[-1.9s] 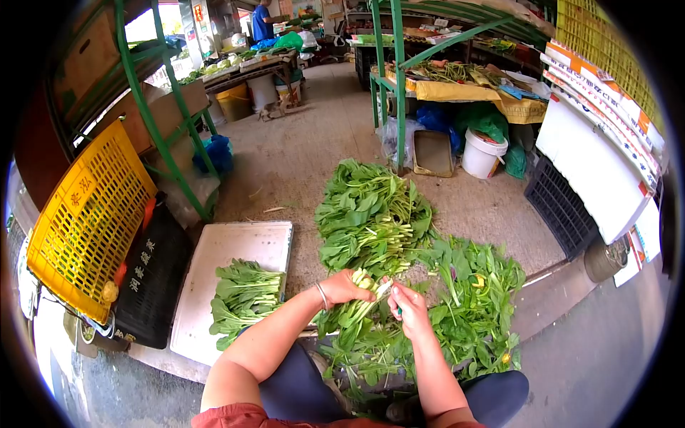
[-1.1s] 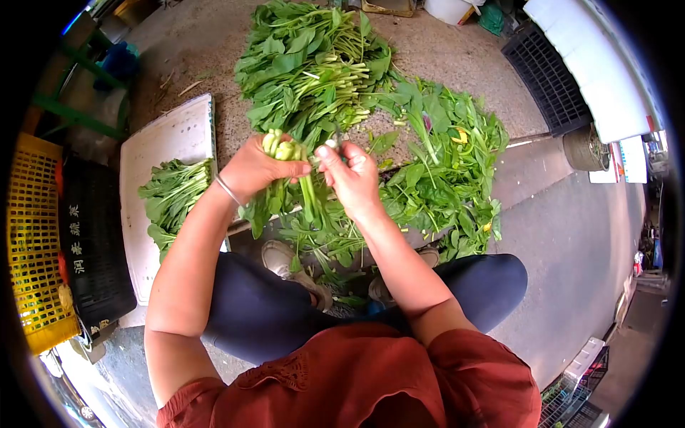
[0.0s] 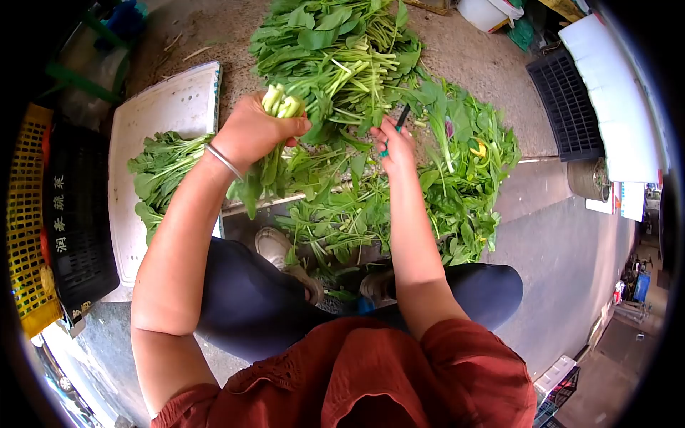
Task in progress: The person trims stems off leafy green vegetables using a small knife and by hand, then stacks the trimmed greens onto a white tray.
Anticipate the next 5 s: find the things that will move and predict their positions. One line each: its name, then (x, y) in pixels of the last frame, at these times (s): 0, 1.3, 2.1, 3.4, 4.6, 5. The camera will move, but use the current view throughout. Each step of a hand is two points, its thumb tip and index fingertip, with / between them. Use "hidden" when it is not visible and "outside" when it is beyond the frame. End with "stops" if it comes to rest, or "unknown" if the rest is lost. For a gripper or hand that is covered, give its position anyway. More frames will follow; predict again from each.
small knife with green handle: (395, 129) (384, 156) (411, 101) (392, 184) (377, 160) (347, 133)
thick bunch of leafy greens: (272, 144) (309, 169) (302, 139) (314, 173) (277, 169) (278, 182)
left hand: (310, 125)/(302, 118) (348, 157)/(342, 139) (330, 128)/(323, 119) (357, 157)/(351, 138) (311, 152)/(304, 137) (308, 163)/(304, 148)
right hand: (385, 119)/(387, 119) (388, 132)/(371, 129) (401, 91)/(405, 92) (393, 158)/(376, 132) (356, 160)/(360, 160) (326, 136)/(323, 133)

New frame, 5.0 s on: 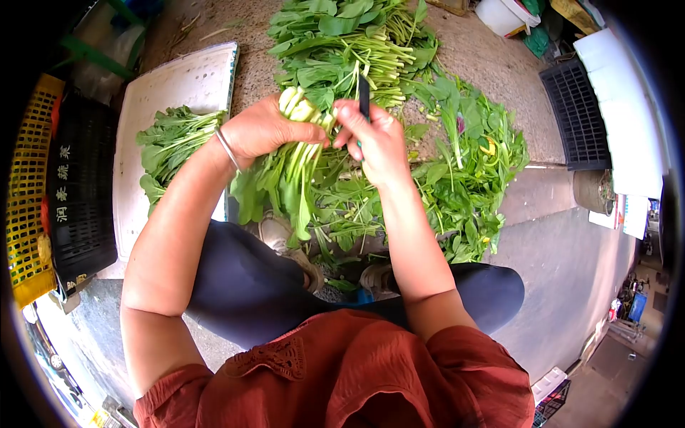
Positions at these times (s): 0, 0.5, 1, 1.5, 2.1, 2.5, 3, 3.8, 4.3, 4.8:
small knife with green handle: (364, 112) (382, 111) (379, 140) (382, 168) (381, 155) (381, 146) (381, 135) (410, 155) (389, 177) (333, 169)
thick bunch of leafy greens: (291, 155) (279, 140) (319, 154) (323, 158) (300, 143) (296, 134) (322, 157) (315, 168) (130, 163) (171, 198)
left hand: (323, 137)/(319, 124) (314, 114)/(311, 101) (350, 140)/(358, 122) (352, 148)/(349, 131) (329, 102)/(329, 83) (329, 105)/(328, 90) (358, 137)/(356, 117) (354, 156)/(354, 135) (175, 144)/(171, 126) (218, 206)/(196, 165)
right hand: (343, 113)/(339, 111) (362, 106)/(370, 107) (356, 143)/(362, 140) (382, 137)/(367, 127) (418, 121)/(424, 122) (420, 121)/(423, 122) (369, 132)/(361, 134) (416, 140)/(406, 131) (384, 169)/(396, 161) (322, 179)/(323, 175)

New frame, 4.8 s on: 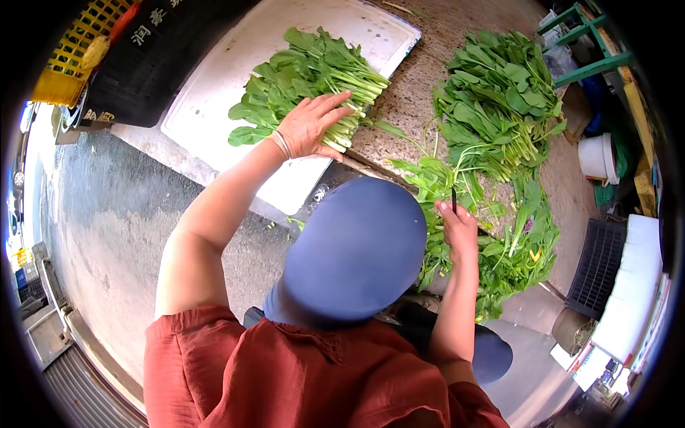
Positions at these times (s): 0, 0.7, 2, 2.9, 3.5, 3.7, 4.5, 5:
small knife with green handle: (454, 204) (383, 123) (330, 108) (322, 111) (314, 111) (316, 110) (307, 118) (371, 161)
thick bunch of leafy greens: (298, 116) (290, 119) (282, 123) (279, 127) (283, 130) (282, 129) (276, 136) (288, 125)
left hand: (341, 161)/(350, 108) (309, 151)/(320, 118) (267, 118)/(260, 115) (241, 117)/(241, 121) (237, 109)/(241, 111) (248, 125)/(230, 123) (291, 165)/(290, 158) (295, 163)/(295, 158)
right hand: (442, 205)/(441, 201) (366, 120)/(367, 117) (311, 107)/(305, 100) (300, 127)/(304, 105) (302, 128)/(306, 109) (303, 125)/(308, 111) (290, 128)/(296, 120) (327, 155)/(329, 149)

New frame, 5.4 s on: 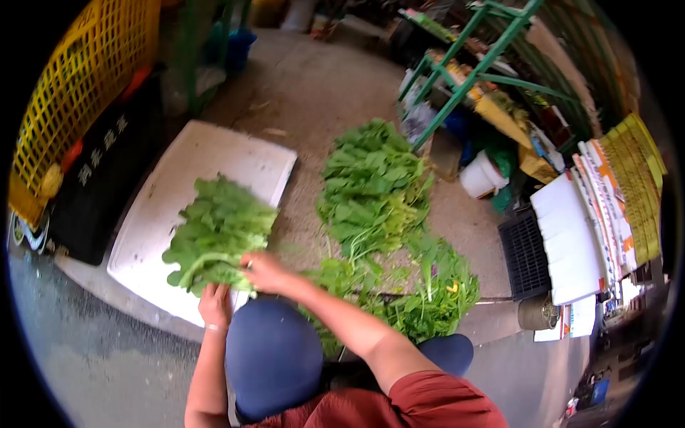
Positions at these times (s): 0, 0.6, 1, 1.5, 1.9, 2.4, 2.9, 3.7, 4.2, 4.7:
small knife with green handle: (327, 292) (378, 305) (382, 299) (412, 260) (364, 269) (418, 279) (401, 276) (417, 261) (402, 272) (397, 258)
thick bunch of leafy greens: (212, 267) (216, 265) (229, 255) (248, 235) stops
small bunch of leafy greens: hidden hidden hidden hidden (349, 256) (388, 272) (392, 262) (381, 248) (379, 246) (359, 245)
left hand: (226, 291)/(227, 287) (223, 277)/(225, 277) (227, 279)/(234, 265) (363, 289)/(358, 273) (337, 239)/(334, 230) (393, 268)/(397, 262) (408, 257)/(400, 263) (395, 254)/(391, 251) (398, 252)/(389, 254) (372, 253)/(362, 248)
right hand: (244, 272)/(245, 265) (391, 296)/(389, 294) (380, 289)/(378, 285) (404, 253)/(404, 252) (356, 266)/(361, 266) (404, 274)/(401, 275) (411, 266)/(396, 258) (415, 253)/(406, 249) (408, 257)/(396, 247) (381, 257)/(370, 251)

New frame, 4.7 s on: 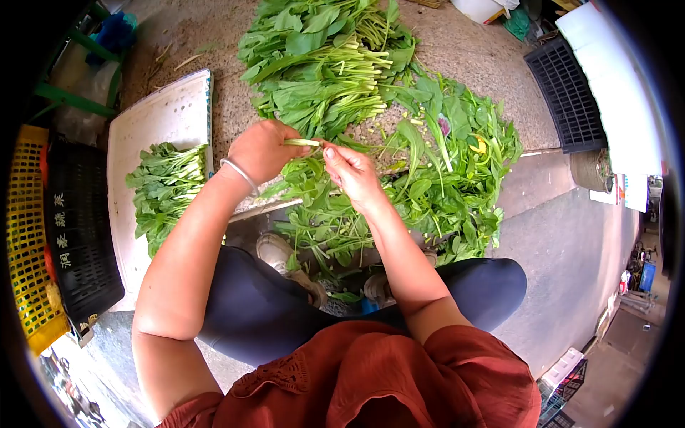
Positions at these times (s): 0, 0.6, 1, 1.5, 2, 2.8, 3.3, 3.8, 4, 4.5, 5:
small knife with green handle: (366, 134) (370, 112) (389, 133) (388, 146) (413, 114) (426, 125) (426, 130) (423, 131) (430, 134) (391, 154) (411, 165)
small bunch of leafy greens: (287, 147) (246, 123) (240, 128) (256, 131) (269, 119) (314, 123) (324, 131) (343, 152) (340, 150) (339, 161) (337, 176)
left hand: (308, 150)/(296, 146) (274, 98)/(270, 111) (268, 99)/(263, 115) (282, 100)/(274, 117) (306, 102)/(289, 106) (351, 115)/(350, 99) (358, 117)/(339, 98) (365, 150)/(359, 120) (372, 151)/(365, 129) (375, 161)/(376, 145) (375, 171)/(377, 159)
right hand: (327, 149)/(314, 143) (370, 75)/(371, 84) (377, 118)/(381, 119) (380, 128)/(379, 130) (387, 114)/(393, 107) (390, 125)/(393, 111) (396, 127)/(395, 119) (399, 124)/(392, 117) (407, 120)/(398, 114) (393, 146)/(380, 123) (408, 158)/(401, 136)

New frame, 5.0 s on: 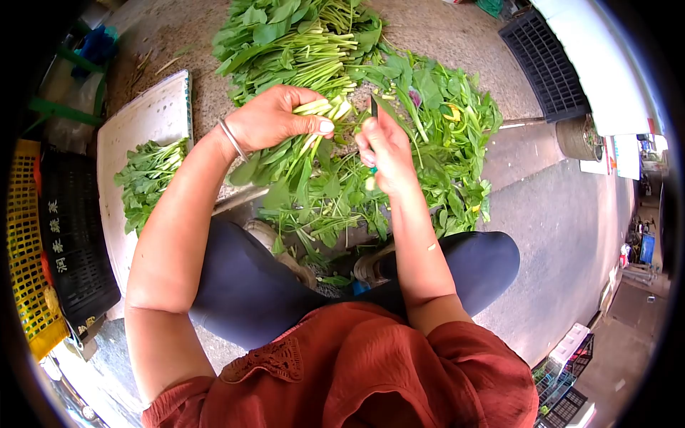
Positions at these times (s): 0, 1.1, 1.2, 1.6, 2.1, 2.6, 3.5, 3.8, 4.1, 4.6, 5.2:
small knife with green handle: (374, 126) (347, 103) (348, 100) (391, 105) (338, 106) (362, 158) (339, 120) (338, 125) (341, 132) hidden hidden
small bunch of leafy greens: (298, 139) (276, 140) (273, 141) (229, 112) (263, 155) (216, 131) (269, 130) (266, 136) (266, 141) (226, 120) (231, 116)
left hand: (332, 130)/(336, 121) (310, 113)/(323, 98) (307, 112)/(319, 99) (249, 90)/(252, 66) (303, 120)/(313, 115) (241, 71)/(233, 77) (298, 122)/(303, 103) (310, 115)/(298, 114) (316, 110)/(305, 113) (264, 78)/(253, 85) (268, 85)/(252, 90)
right hand: (366, 117)/(362, 102) (312, 106)/(316, 88) (314, 104)/(314, 89) (362, 91)/(364, 84) (310, 109)/(305, 105) (350, 160)/(348, 161) (315, 130)/(316, 123) (347, 101)/(323, 108) (345, 110)/(324, 106) (346, 82)/(351, 91) (345, 81)/(348, 90)

